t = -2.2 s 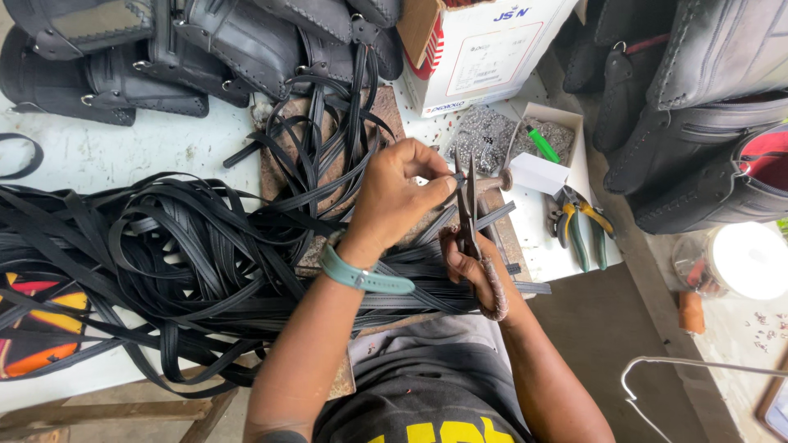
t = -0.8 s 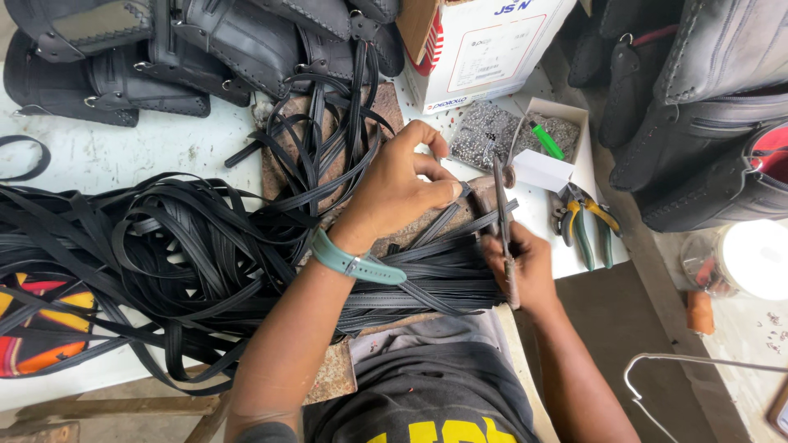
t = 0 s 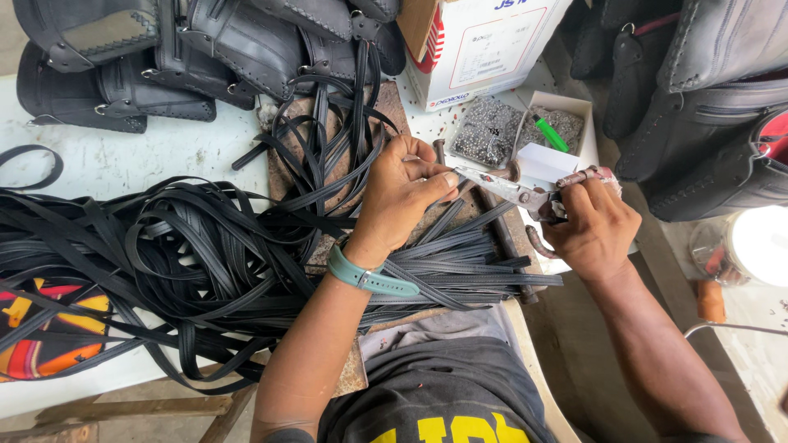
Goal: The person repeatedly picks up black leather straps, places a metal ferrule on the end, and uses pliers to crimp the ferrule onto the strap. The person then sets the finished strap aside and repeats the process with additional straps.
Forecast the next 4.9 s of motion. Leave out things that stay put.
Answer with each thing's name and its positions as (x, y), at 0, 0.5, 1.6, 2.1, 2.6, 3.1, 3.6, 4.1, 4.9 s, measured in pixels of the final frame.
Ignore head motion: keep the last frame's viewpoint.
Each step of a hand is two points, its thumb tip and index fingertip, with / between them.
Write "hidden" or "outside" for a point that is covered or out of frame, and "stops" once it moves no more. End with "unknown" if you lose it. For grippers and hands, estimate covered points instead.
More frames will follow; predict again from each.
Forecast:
large scissors with wrapped handles: (529, 198) (545, 221) (529, 212) (532, 259) (521, 267) (546, 198) stops
big bundle of black leather straps: (203, 268) (203, 268) (207, 263) (215, 256) (214, 258) (214, 258) (193, 253) (185, 251) (192, 233)
black leather strap: (461, 190) (317, 114) hidden hidden hidden hidden hidden hidden hidden
left hand: (451, 177)/(434, 160) (306, 77)/(291, 65) (439, 190)/(444, 191) (403, 242)/(389, 214) (356, 137)/(380, 157) (102, 36)/(175, 22) (359, 355)/(355, 342) (366, 313)/(354, 269) (362, 256)/(368, 216)
right hand: (553, 209)/(567, 200) (522, 225)/(541, 231) (499, 232)/(509, 235) (504, 296)/(497, 309) (511, 302)/(523, 286) (551, 230)/(571, 197) (398, 298)/(381, 197) (430, 214)/(417, 192) (397, 308)/(394, 287)

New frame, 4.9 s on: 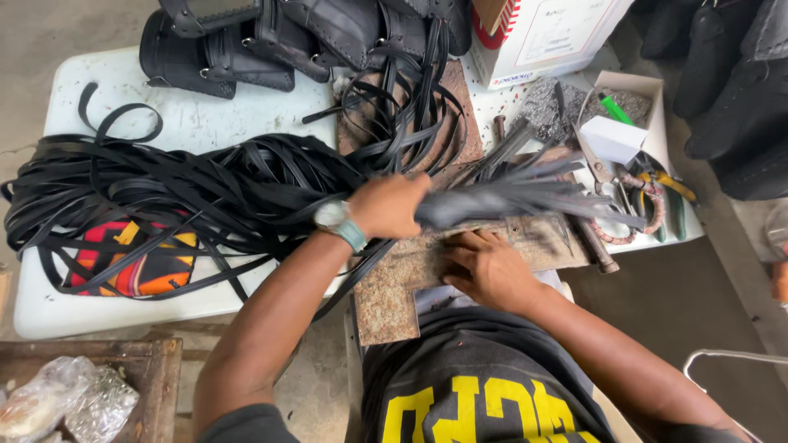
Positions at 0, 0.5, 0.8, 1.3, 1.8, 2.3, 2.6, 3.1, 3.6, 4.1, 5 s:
large scissors with wrapped handles: (603, 176) (603, 176) (603, 176) (603, 176) (603, 176) (603, 176) (603, 176) (603, 176) (603, 176) (624, 181) (503, 194)
big bundle of black leather straps: (271, 191) (253, 195) (262, 193) (277, 211) (283, 204) (281, 212) (282, 206) (303, 202) stops
black leather strap: hidden hidden hidden hidden (456, 205) (448, 213) (468, 206) (469, 173) (433, 159) (467, 166) (472, 144)
left hand: (417, 228)/(425, 191) (388, 194)/(397, 162) (419, 247)/(417, 188) (432, 286)/(438, 226) (415, 305)/(412, 223) (418, 303)/(410, 220) (404, 296)/(391, 213) (474, 193)/(471, 195) (451, 179)/(451, 174) (475, 171)/(472, 162) (479, 148)/(472, 139)
right hand: (448, 279)/(446, 259) (394, 224)/(399, 198) (464, 193)/(470, 169) (572, 227)/(582, 206) (509, 229)/(522, 230) (479, 209)/(475, 196) (507, 209)/(501, 201) (619, 220)/(652, 189) (614, 223)/(654, 189) (632, 216)/(634, 201) (472, 209)/(467, 210)

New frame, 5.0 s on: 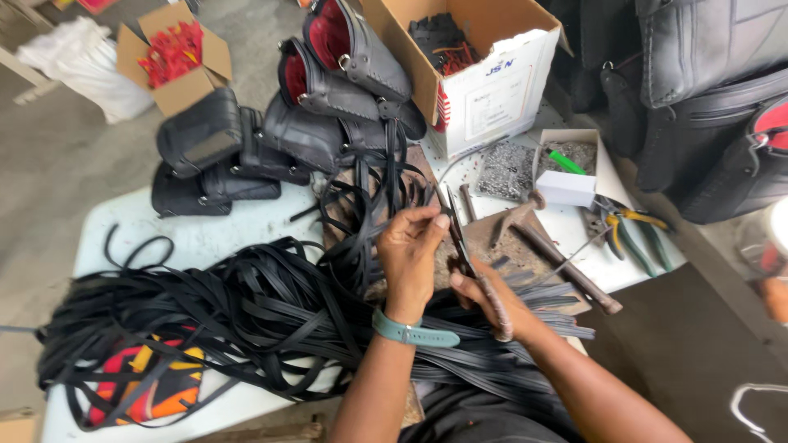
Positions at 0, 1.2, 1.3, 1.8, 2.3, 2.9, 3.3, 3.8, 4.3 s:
large scissors with wrapped handles: (467, 262) (503, 267) (502, 266) (521, 273) (522, 260) (539, 258) (540, 254) (554, 229) (501, 282)
black leather strap: (441, 215) (470, 230) (471, 230) (475, 238) (385, 226) hidden hidden hidden hidden
black leather strap: hidden hidden hidden (479, 277) (479, 277) (479, 277) (479, 277) (497, 254) (490, 237)
left hand: (444, 221)/(437, 213) (469, 237)/(445, 201) (467, 237)/(445, 201) (472, 245)/(455, 199) (388, 168)/(385, 161) (473, 243)/(468, 230) (460, 175)/(449, 141) (479, 274)/(477, 263) (503, 233)/(509, 217)
right hand: (454, 275)/(452, 275) (498, 291)/(508, 291) (500, 293)/(509, 292) (533, 297)/(545, 294) (515, 276)/(509, 281) (526, 273)/(516, 279) (521, 271)/(512, 280) (504, 251)/(510, 253) (471, 299)/(491, 296)

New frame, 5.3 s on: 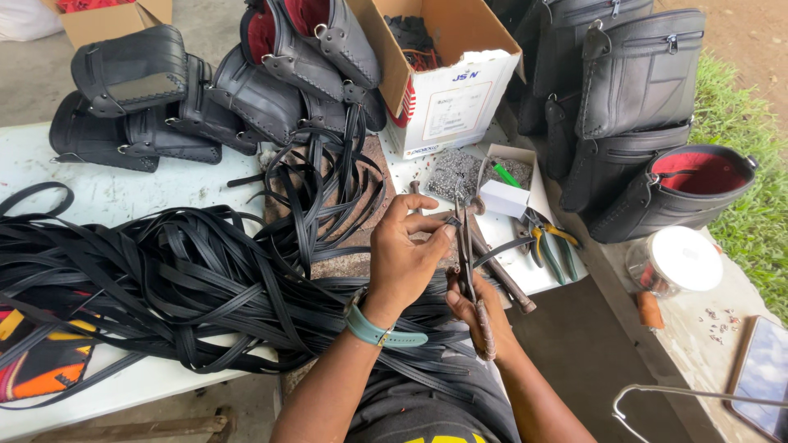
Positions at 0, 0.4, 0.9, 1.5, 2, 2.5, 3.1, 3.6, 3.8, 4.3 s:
large scissors with wrapped handles: (468, 268) (468, 274) (470, 280) (483, 279) (481, 277) (478, 271) (461, 276) (456, 269) (459, 268) (465, 277)
black leather strap: (451, 221) (451, 225) (450, 230) (453, 228) (381, 217) hidden hidden hidden hidden hidden
black leather strap: hidden hidden hidden hidden (417, 270) (417, 270) (437, 226) (439, 222) (442, 222) (445, 229)
left hand: (450, 229)/(436, 205) (451, 230)/(433, 204) (445, 234)/(434, 191) (449, 232)/(452, 180) (406, 169)/(404, 135) (415, 233)/(403, 225) (428, 236)/(415, 203) (437, 229)/(424, 206) (438, 230)/(423, 204) (439, 228)/(424, 190)
right hand: (445, 295)/(455, 298) (447, 295)/(450, 302) (451, 301)/(461, 306) (471, 308)/(484, 308) (461, 303)/(466, 311) (459, 290)/(461, 305) (441, 295)/(446, 303) (435, 289)/(436, 293) (438, 289)/(439, 291) (445, 300)/(456, 306)

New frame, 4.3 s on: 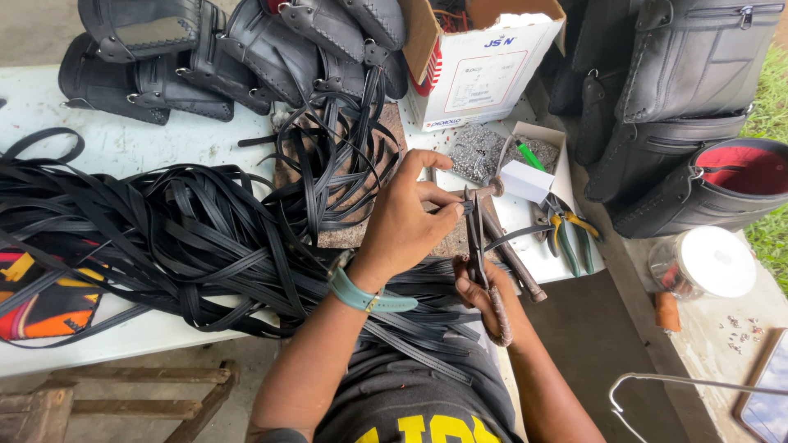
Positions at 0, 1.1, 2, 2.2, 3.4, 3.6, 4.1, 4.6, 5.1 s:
large scissors with wrapped handles: (478, 258) (495, 255) (498, 246) (503, 248) (511, 215) (540, 215) (468, 240) (467, 235) (475, 250)
black leather strap: hidden hidden (427, 247) (452, 254) (449, 246) (477, 210) (467, 185) (464, 185) (464, 194)
left hand: (457, 205)/(445, 163) (459, 203)/(462, 156) (384, 166)/(386, 154) (437, 252)/(439, 251) (455, 257)/(450, 236) (468, 226)/(469, 215) (461, 195)/(456, 183) (460, 195)/(454, 186) (457, 200)/(449, 187)
right hand: (455, 281)/(466, 287) (482, 284)/(496, 286) (477, 262)/(480, 279) (478, 261)/(483, 281) (462, 231)/(484, 236) (491, 228)/(493, 241) (443, 254)/(446, 262) (444, 253)/(447, 261) (455, 272)/(462, 278)

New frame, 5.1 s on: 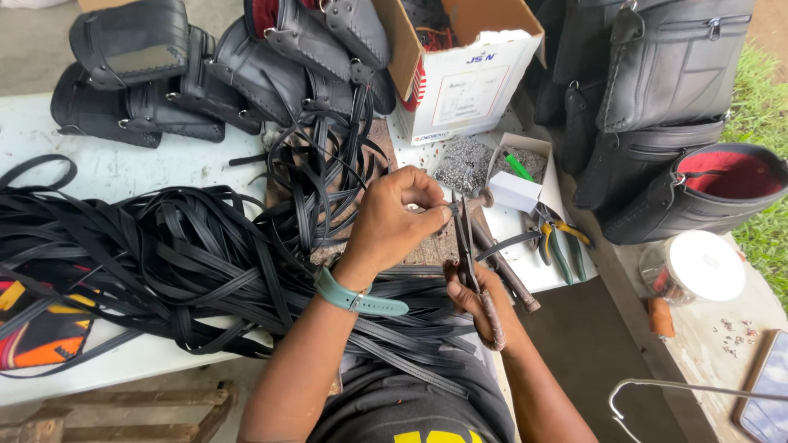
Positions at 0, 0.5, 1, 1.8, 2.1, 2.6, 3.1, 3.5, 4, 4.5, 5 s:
large scissors with wrapped handles: (467, 261) (471, 263) (485, 268) (490, 276) (484, 264) (500, 218) (476, 228) (454, 253) (461, 259) (486, 259) (516, 236)
black leather strap: (451, 208) (453, 209) (453, 213) (347, 129) hidden hidden hidden hidden hidden hidden hidden
black leather strap: hidden hidden hidden hidden (423, 280) (419, 248) (440, 240) (444, 197) (452, 203) (457, 211) (461, 198)
left hand: (445, 214)/(437, 201) (447, 213)/(437, 185) (449, 218)/(447, 178) (362, 152)/(361, 134) (408, 283)/(407, 273) (386, 264)/(383, 243) (436, 236)/(439, 230) (441, 203)/(437, 192) (453, 208)/(441, 186) (455, 216)/(452, 165) (455, 201)/(437, 167)
right hand: (447, 284)/(456, 289) (450, 288)/(457, 294) (468, 295)/(482, 294) (470, 288)/(474, 303) (465, 277)/(470, 298) (453, 240)/(461, 233) (431, 245)/(456, 245) (431, 274)/(441, 278) (440, 278)/(447, 293) (476, 290)/(489, 291) (512, 253)/(538, 234)

